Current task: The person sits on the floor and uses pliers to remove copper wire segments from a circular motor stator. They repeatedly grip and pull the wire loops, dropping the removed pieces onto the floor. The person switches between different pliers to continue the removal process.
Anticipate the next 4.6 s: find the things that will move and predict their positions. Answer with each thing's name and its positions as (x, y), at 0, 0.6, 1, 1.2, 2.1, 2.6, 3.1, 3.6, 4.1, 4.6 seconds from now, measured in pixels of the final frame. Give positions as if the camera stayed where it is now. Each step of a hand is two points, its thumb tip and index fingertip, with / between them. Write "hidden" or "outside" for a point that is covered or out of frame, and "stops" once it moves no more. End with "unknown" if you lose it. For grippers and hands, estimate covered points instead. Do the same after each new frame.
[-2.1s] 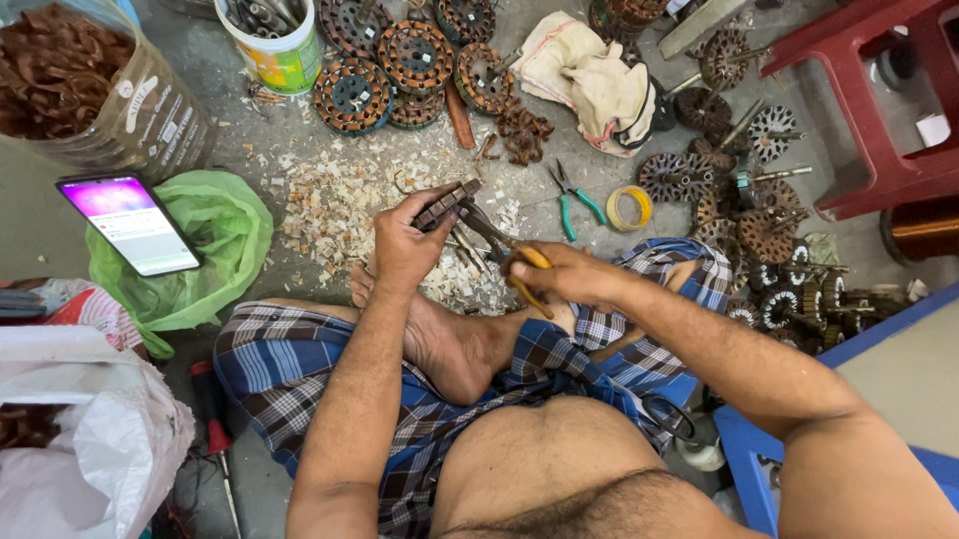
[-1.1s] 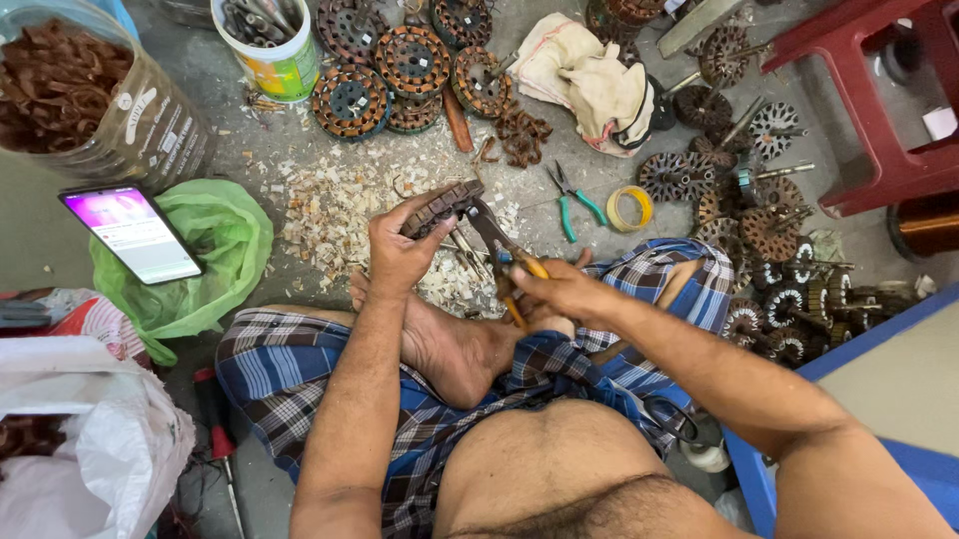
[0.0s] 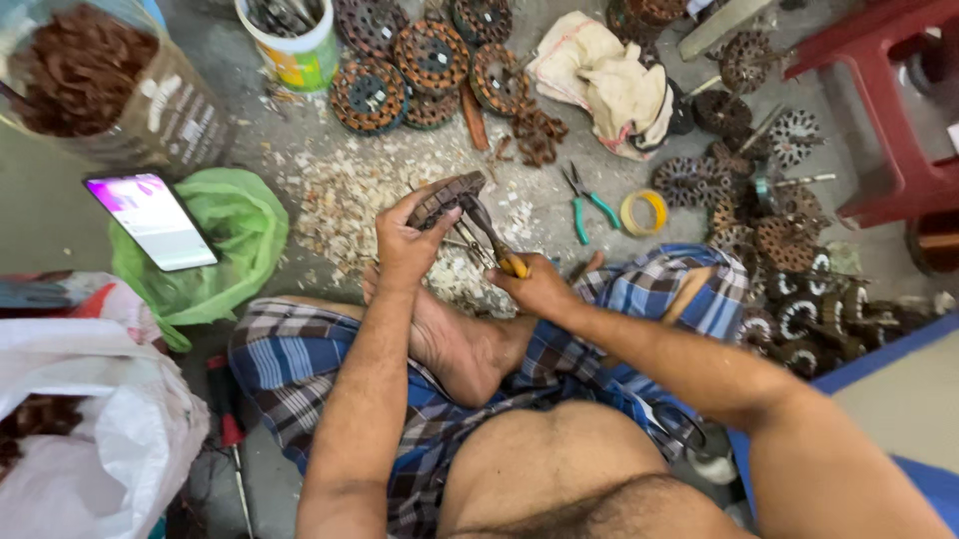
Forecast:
round slotted motor stator: (447, 199) (424, 191) (408, 181) (404, 180) (415, 182) (423, 182) (427, 192) (426, 194) (442, 200) (427, 193)
yellow-handled pliers: (498, 246) (528, 222) (510, 236) stops
teal-handled needle-nose pliers: (584, 201) (584, 201) (584, 201) (572, 196) (471, 253) (466, 234) (461, 262) (497, 241) (492, 250) (477, 269)
left hand: (460, 212)/(449, 183) (422, 188)/(402, 168) (372, 184)/(377, 164) (377, 182)/(375, 161) (400, 179)/(377, 156) (410, 182)/(391, 159) (413, 180)/(397, 157) (414, 182)/(397, 163) (434, 188)/(421, 166) (416, 182)/(398, 159)
right hand: (489, 274)/(502, 278) (526, 243)/(530, 241) (537, 242)/(553, 233) (565, 241)/(588, 221) (500, 268)/(492, 276) (486, 255)/(495, 261) (497, 277)/(479, 294) (515, 263)/(518, 270) (507, 261)/(517, 293) (500, 286)/(487, 301)

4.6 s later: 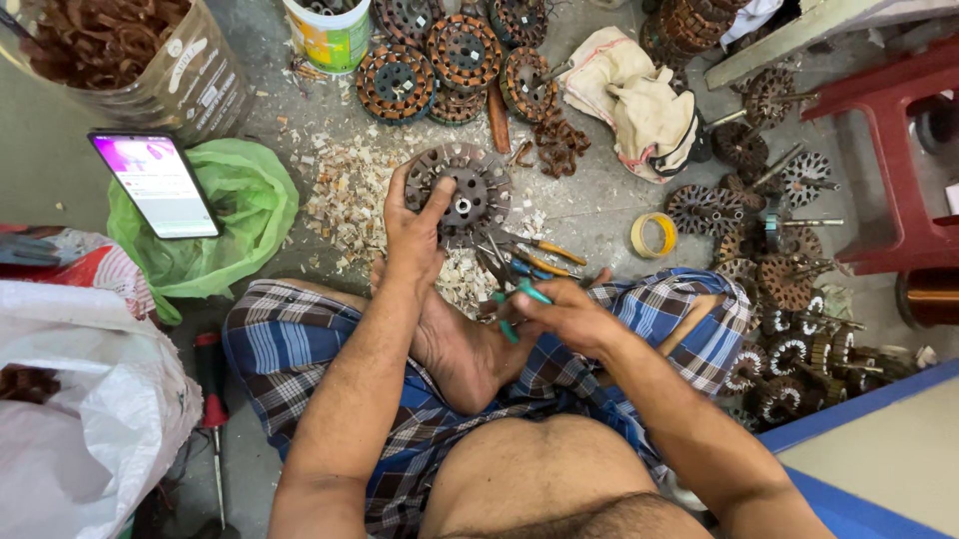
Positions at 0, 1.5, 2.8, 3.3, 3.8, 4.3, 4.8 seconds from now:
round slotted motor stator: (457, 195) (469, 200) (493, 217) (459, 204) (468, 216) (474, 217) (496, 234)
teal-handled needle-nose pliers: (509, 283) (531, 258) (547, 210) (540, 243) (552, 276) (545, 279) (557, 277)
left hand: (448, 182)/(431, 156) (461, 189)/(448, 165) (446, 188)/(469, 166) (415, 193)/(440, 165) (424, 206)/(453, 165) (438, 206)/(460, 166) (511, 251)/(498, 193)
right hand: (517, 297)/(501, 310) (533, 279)/(538, 285) (513, 252)/(534, 230) (526, 271)/(526, 261) (549, 295)/(543, 301) (540, 298)/(536, 302) (547, 300)/(567, 286)

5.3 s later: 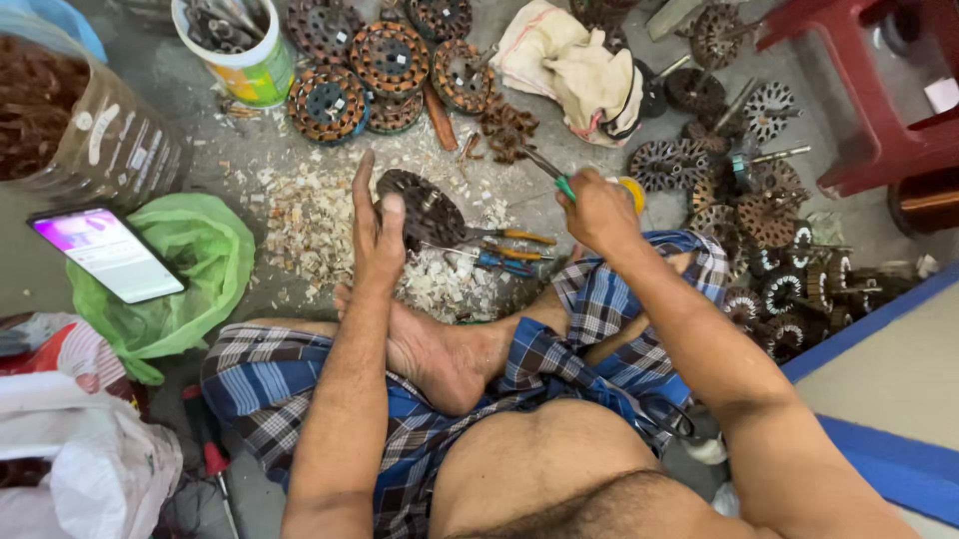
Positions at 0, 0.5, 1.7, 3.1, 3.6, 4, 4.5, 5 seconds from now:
round slotted motor stator: (423, 208) (411, 216) (429, 230) (408, 222) (406, 221) (404, 224) (418, 228) (405, 213)
teal-handled needle-nose pliers: (556, 177) (530, 228) (499, 271) (558, 183) (512, 263) (487, 274) (484, 269) (552, 187)
left hand: (395, 200)/(365, 154) (379, 222)/(374, 164) (424, 245)/(401, 176) (364, 214)/(370, 164) (362, 216)/(370, 164) (359, 216)/(369, 167) (383, 223)/(397, 173) (375, 198)/(358, 152)
right hand: (560, 197)/(571, 192) (537, 241)/(536, 252) (492, 293)/(518, 300) (574, 219)/(570, 193) (523, 272)/(515, 285) (490, 289)/(486, 304) (480, 282)/(494, 312) (552, 208)/(564, 211)

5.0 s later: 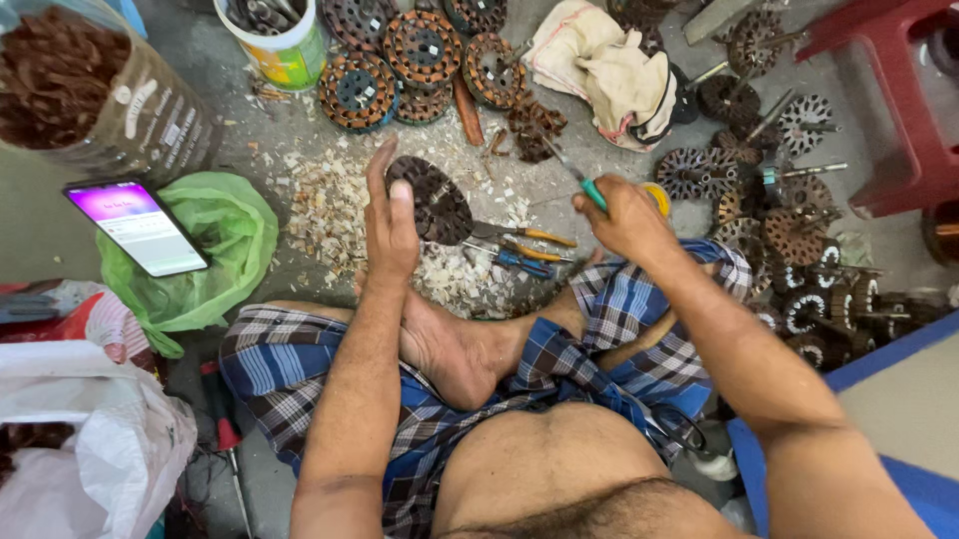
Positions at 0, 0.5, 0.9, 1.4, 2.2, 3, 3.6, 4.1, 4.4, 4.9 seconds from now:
round slotted motor stator: (430, 199) (438, 196) (432, 205) (436, 206) (440, 208) (433, 205) (442, 215) (453, 221) (454, 222) (445, 209)
teal-handled needle-nose pliers: (580, 180) (570, 174) (519, 262) (509, 266) (577, 193) (525, 262) (501, 267) (520, 254) (503, 279) (524, 250)
left hand: (402, 183)/(387, 136) (415, 189)/(400, 142) (403, 203)/(402, 149) (405, 207)/(413, 155) (418, 184)/(394, 135) (403, 203)/(395, 146) (413, 204)/(430, 159) (438, 208)/(451, 162) (417, 197)/(435, 151) (391, 184)/(418, 166)
right hand: (578, 201)/(590, 206) (565, 197)/(569, 204) (520, 277)/(516, 297) (507, 273)/(502, 295) (570, 215)/(582, 231) (529, 282)/(524, 295) (503, 264)/(516, 301) (525, 269)/(548, 289) (520, 297)/(523, 322) (540, 255)/(522, 295)

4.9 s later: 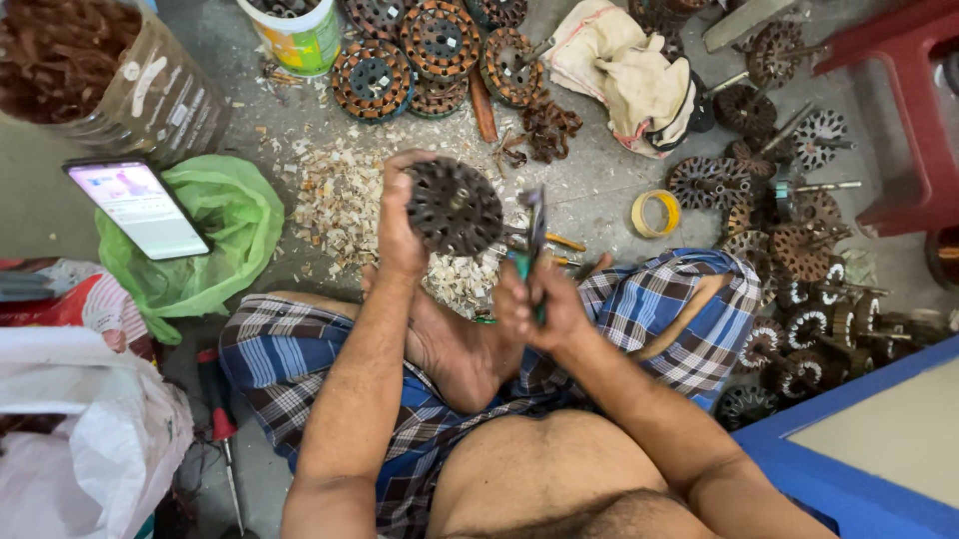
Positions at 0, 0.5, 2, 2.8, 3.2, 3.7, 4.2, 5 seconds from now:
round slotted motor stator: (453, 207) (444, 197) (427, 172) (432, 178) (438, 185) (439, 186) (429, 194) (447, 209)
teal-handled needle-nose pliers: (532, 252) (570, 170) (482, 219) (560, 171) (519, 222) (562, 188) (577, 180) (524, 261)
left hand: (399, 180)/(426, 161) (405, 177)/(414, 148) (370, 151)/(399, 161) (407, 197)/(391, 129) (424, 207)/(396, 132) (426, 207)/(398, 132) (389, 185)/(395, 133) (415, 203)/(422, 143)
right hand: (548, 257)/(529, 297) (585, 208)/(589, 180) (473, 234)/(498, 255) (553, 188)/(565, 183) (515, 248)/(533, 234) (550, 202)/(555, 229) (571, 192)/(576, 205) (525, 279)/(529, 289)

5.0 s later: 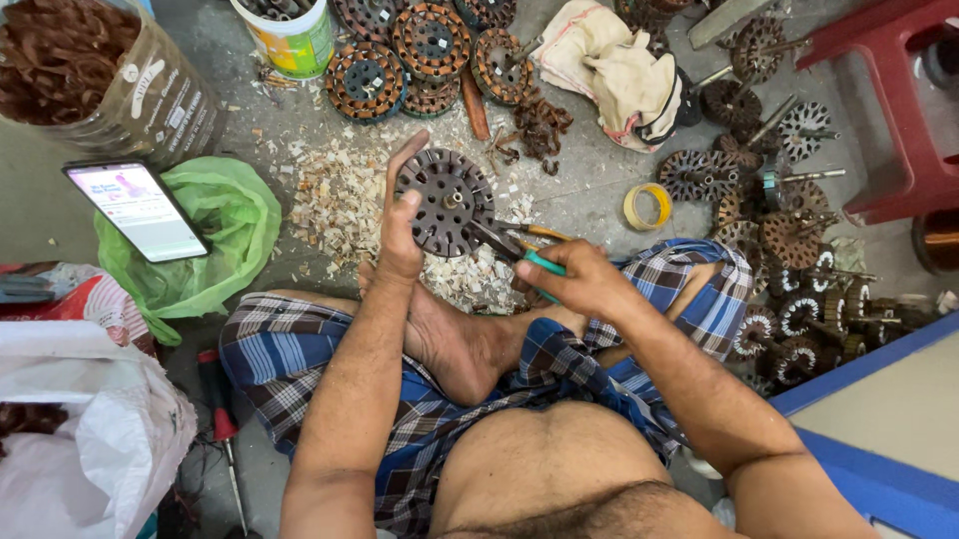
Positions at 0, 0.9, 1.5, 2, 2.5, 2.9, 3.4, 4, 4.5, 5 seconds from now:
round slotted motor stator: (445, 202) (465, 224) (454, 193) (436, 177) (442, 196) (443, 200) (468, 209) (446, 194) stops
teal-handled needle-nose pliers: (521, 255) (521, 260) (530, 253) (583, 157) (523, 259) (511, 255) (526, 241) (557, 232) (593, 153) (542, 247)
left hand: (414, 195)/(421, 137) (464, 211)/(464, 159) (420, 175)/(419, 128) (431, 175)/(398, 135) (401, 182)/(418, 137) (420, 194)/(422, 139) (476, 209)/(469, 152) (420, 173)/(412, 130) (410, 181)/(396, 126) (393, 175)/(414, 126)
right hand: (523, 273)/(527, 283) (522, 280)/(532, 285) (521, 258)/(518, 286) (588, 178)/(598, 153) (530, 275)/(525, 290) (505, 272)/(513, 291) (529, 263)/(548, 253) (545, 246)/(545, 262) (606, 182)/(610, 162) (544, 264)/(535, 275)

